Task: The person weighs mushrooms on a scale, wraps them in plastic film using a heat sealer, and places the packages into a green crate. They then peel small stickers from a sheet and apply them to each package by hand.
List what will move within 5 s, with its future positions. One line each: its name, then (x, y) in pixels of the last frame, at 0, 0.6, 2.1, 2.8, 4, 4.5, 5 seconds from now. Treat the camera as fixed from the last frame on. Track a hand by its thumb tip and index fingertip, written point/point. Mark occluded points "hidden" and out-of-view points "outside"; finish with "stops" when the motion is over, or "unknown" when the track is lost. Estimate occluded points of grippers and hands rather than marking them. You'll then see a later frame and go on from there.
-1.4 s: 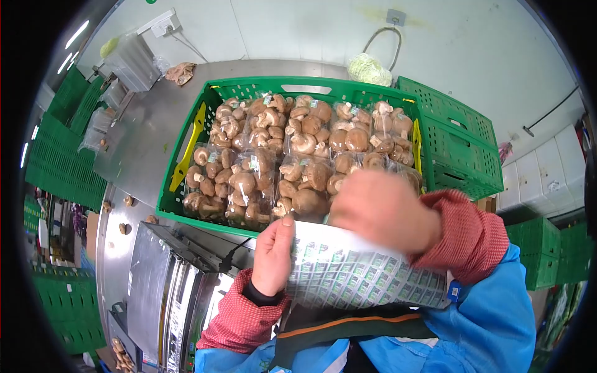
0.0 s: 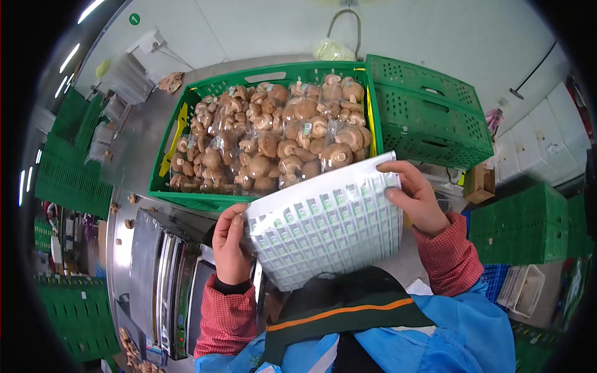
sheet of small green-and-white stickers: (325, 227) (307, 210) (300, 222) (286, 219) (285, 224) (281, 220) (298, 219)
left hand: (242, 218)/(242, 206) (243, 226)/(233, 202) (243, 197)/(240, 201) (254, 193)/(253, 194) (239, 193)/(239, 187) (221, 190)/(222, 185) (293, 197)/(289, 189)
right hand: (389, 195)/(380, 169) (379, 196)/(373, 174) (361, 181)/(367, 157) (303, 183)/(309, 174) (328, 202)/(335, 191) (345, 189)/(352, 188) (334, 188)/(335, 181)

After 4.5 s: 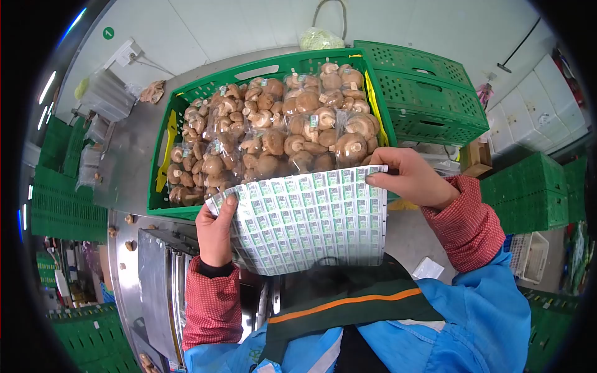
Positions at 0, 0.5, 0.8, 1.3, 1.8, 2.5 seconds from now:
sheet of small green-and-white stickers: (306, 222) (325, 218) (328, 222) (322, 219) (314, 223) (332, 215)
left hand: (232, 198)/(232, 192) (317, 196)/(311, 188) (319, 196)/(314, 200) (311, 193)/(310, 191) (308, 198)/(306, 194) (316, 192)/(312, 190)
right hand: (371, 181)/(375, 178) (360, 181)/(360, 173) (355, 178)/(354, 175) (342, 176)/(340, 172) (347, 178)/(344, 168) (357, 182)/(341, 167)

